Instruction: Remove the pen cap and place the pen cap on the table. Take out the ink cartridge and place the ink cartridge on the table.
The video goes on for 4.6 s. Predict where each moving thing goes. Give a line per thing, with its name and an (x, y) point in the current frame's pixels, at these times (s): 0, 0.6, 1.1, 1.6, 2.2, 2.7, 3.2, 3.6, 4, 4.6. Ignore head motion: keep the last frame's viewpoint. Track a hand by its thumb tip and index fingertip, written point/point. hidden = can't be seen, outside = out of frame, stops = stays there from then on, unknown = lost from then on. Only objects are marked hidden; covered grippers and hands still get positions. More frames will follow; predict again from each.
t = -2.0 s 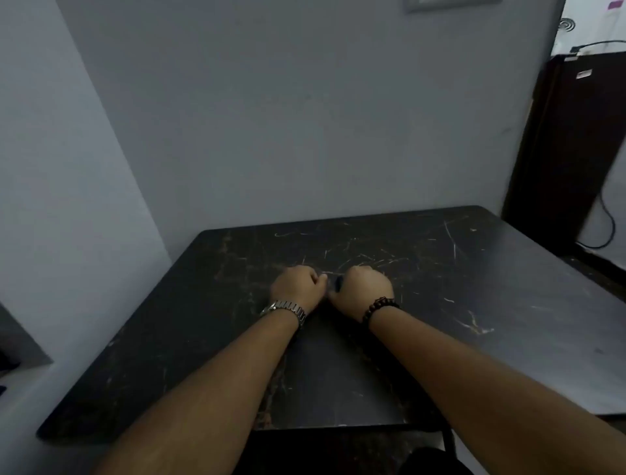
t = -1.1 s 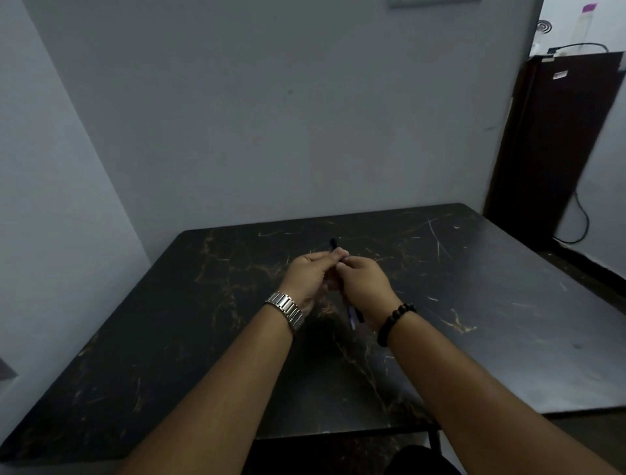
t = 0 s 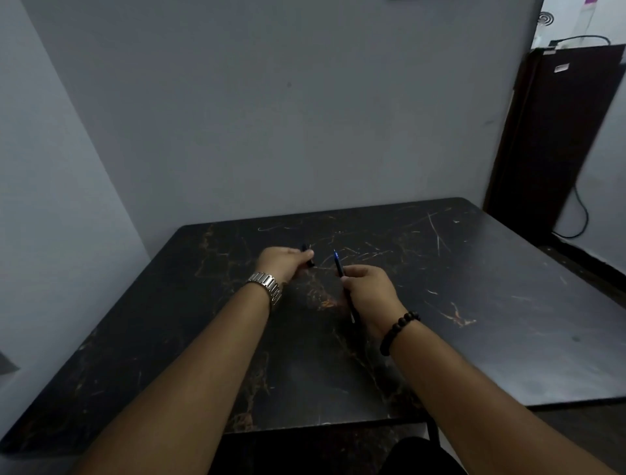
pen cap with blue clip: (308, 256) (306, 290) hidden hidden (305, 292) stops
pen grip section with blue tip: (337, 262) (342, 262) (330, 258) (331, 258) (328, 251) (331, 249) (334, 249) stops
left hand: (312, 251)/(305, 255) (315, 285)/(296, 285) (322, 252)/(338, 246) (329, 250)/(337, 250) (325, 239)/(339, 239) (337, 242)/(330, 244) (333, 250)/(336, 242) (329, 240)/(346, 243) (337, 248)/(332, 245) (335, 247)/(334, 244)
right hand: (344, 280)/(332, 274) (350, 278)/(344, 270) (338, 276)/(327, 268) (335, 284)/(321, 287) (342, 278)/(325, 274) (341, 279)/(331, 276) (341, 280)/(332, 275) stops

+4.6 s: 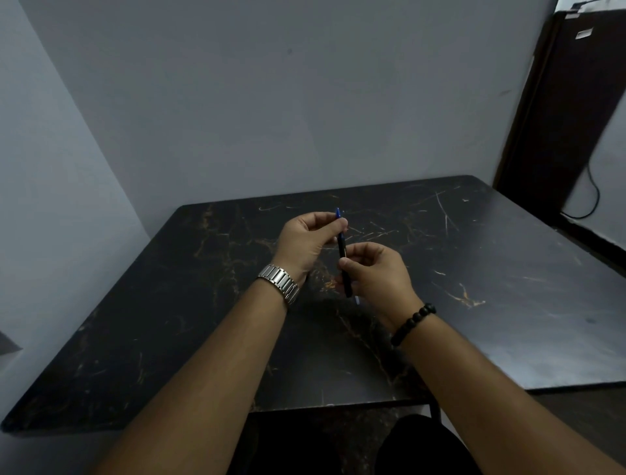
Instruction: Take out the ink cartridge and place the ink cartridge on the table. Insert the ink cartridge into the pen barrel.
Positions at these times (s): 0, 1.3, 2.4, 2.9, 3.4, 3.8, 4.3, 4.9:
black pen barrel: (345, 272) (343, 279) (341, 281) (341, 290) (355, 300) (353, 298) (351, 299) (343, 288)
pen grip section with blue tip: (339, 223) (305, 258) (302, 291) (302, 291) (302, 291) (302, 291) (302, 291) hidden
blue ink cartridge: hidden (336, 239) (334, 243) (328, 233) (312, 233) (266, 281) (274, 282) (284, 266)
left hand: (340, 226)/(338, 222) (306, 253)/(301, 255) (329, 234)/(331, 241) (326, 209)/(325, 214) (311, 213)/(307, 217) (276, 259)/(267, 262) (288, 260)/(276, 265) (347, 281)/(346, 281)
right hand: (341, 261)/(340, 253) (337, 272)/(338, 264) (335, 275)/(337, 266) (335, 282)/(335, 275) (348, 294)/(349, 288) (347, 292)/(349, 286) (345, 292)/(346, 285) (339, 282)/(348, 262)

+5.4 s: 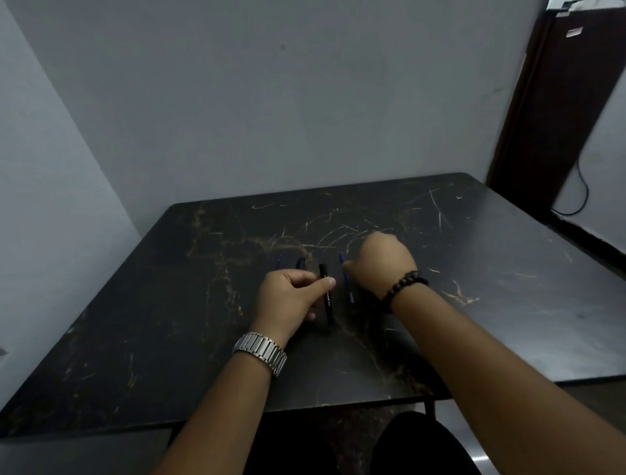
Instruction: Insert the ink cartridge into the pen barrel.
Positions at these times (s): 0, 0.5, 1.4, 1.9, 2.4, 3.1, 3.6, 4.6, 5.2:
black pen barrel: (327, 293) (325, 291) (326, 292) (322, 290) (293, 280) (290, 280) (322, 290) stops
pen grip section with blue tip: hidden hidden hidden hidden hidden hidden (344, 223) (325, 228) (328, 218)
blue ink cartridge: (347, 278) (341, 256) (330, 216) (317, 248) (284, 243) (282, 242) (319, 249) stops
left hand: (332, 281)/(328, 288) (332, 283)/(328, 290) (332, 281)/(330, 276) (328, 278)/(326, 271) (298, 266)/(297, 265) (296, 265)/(295, 269) (328, 277)/(330, 276) stops
right hand: (348, 261)/(363, 265) (340, 253)/(348, 255) (335, 208)/(332, 213) (318, 253)/(321, 257) (317, 266)/(312, 263) (314, 289)/(309, 288) (349, 220)/(344, 212) (325, 221)/(319, 214) (330, 211)/(326, 204)

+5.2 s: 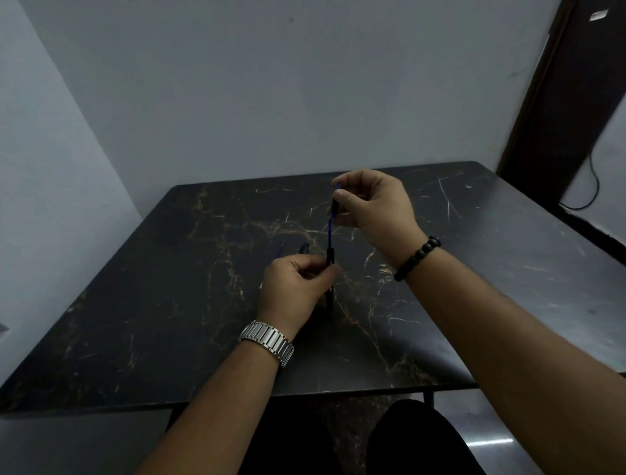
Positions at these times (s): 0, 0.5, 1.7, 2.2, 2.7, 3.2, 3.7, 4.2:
pen grip section with blue tip: (335, 202) (334, 202) (329, 230) stops
right hand: (337, 195)/(334, 188) (335, 196)/(332, 190) (332, 225)/(323, 217) (327, 234)/(322, 217) (331, 233)/(324, 224) (327, 238)/(327, 222) (333, 240)/(326, 222) (336, 237)/(324, 226)

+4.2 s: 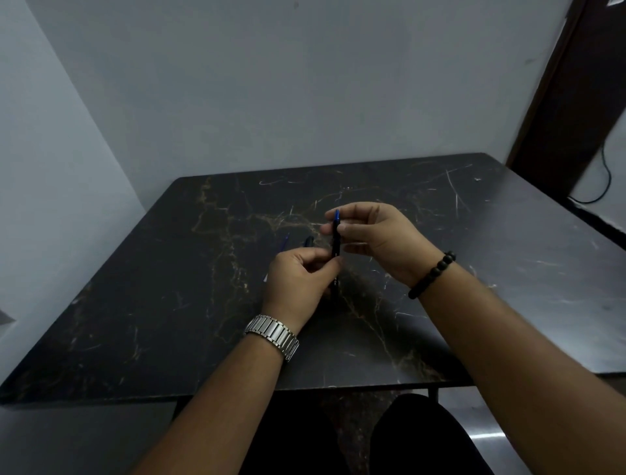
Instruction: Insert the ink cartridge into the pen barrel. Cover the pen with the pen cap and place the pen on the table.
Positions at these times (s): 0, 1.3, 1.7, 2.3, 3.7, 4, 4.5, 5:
black pen barrel: (335, 271) (336, 273) (336, 272) (338, 273) (346, 271) (346, 275) (342, 286) (351, 264)
pen cap with blue clip: (309, 242) (309, 242) (309, 242) (309, 242) (309, 242) (319, 226) (336, 196) (346, 210)
pen grip section with blue tip: (336, 225) (338, 227) (337, 226) (340, 229) (353, 226) (351, 228) (342, 239) hidden
left hand: (339, 259)/(339, 256) (340, 261)/(340, 257) (340, 259)/(342, 256) (342, 263)/(342, 258) (314, 228)/(307, 233) (324, 242)/(305, 239) (324, 191)/(332, 194) (337, 204)/(343, 204)
right hand: (342, 230)/(330, 218) (342, 233)/(333, 223) (343, 228)/(331, 219) (333, 237)/(344, 230) (346, 235)/(348, 239) (345, 237)/(347, 241) (338, 247)/(336, 252) (346, 234)/(339, 241)

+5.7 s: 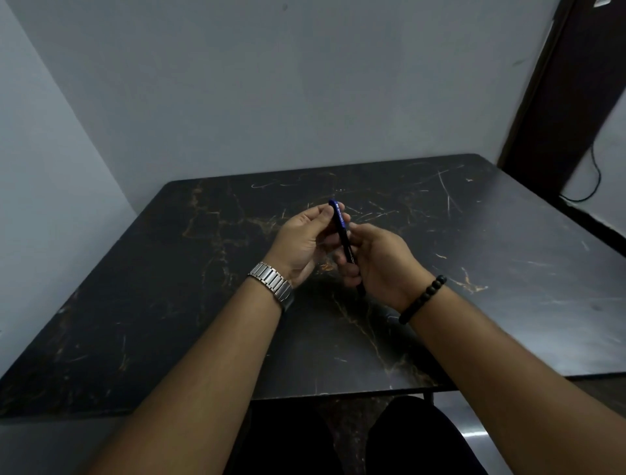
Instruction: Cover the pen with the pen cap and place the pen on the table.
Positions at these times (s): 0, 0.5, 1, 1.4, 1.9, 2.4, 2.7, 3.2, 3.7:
black pen barrel: (353, 265) (345, 273) (347, 280) (339, 270) (346, 264) (344, 268) (347, 261) (348, 255) hidden
pen cap with blue clip: (338, 217) (346, 227) (346, 233) (330, 220) (337, 220) (337, 225) (338, 223) (342, 228) (340, 231)
blue ink cartridge: (268, 261) (268, 261) (268, 261) (268, 261) (268, 261) (279, 250) (303, 254) (327, 253) (325, 252)
left hand: (330, 210)/(345, 211) (340, 219)/(356, 232) (341, 223)/(354, 233) (322, 214)/(335, 216) (272, 223)/(262, 231) (275, 257)/(261, 255) (306, 244)/(299, 252) (325, 247)/(321, 254) (325, 247)/(321, 254)
right hand: (347, 224)/(330, 245) (342, 200)/(331, 255) (339, 208)/(336, 247) (337, 245)/(334, 241) (339, 236)/(343, 239) (337, 241)/(343, 243) (339, 236)/(344, 239) (343, 233)/(356, 240) (341, 236)/(356, 239)

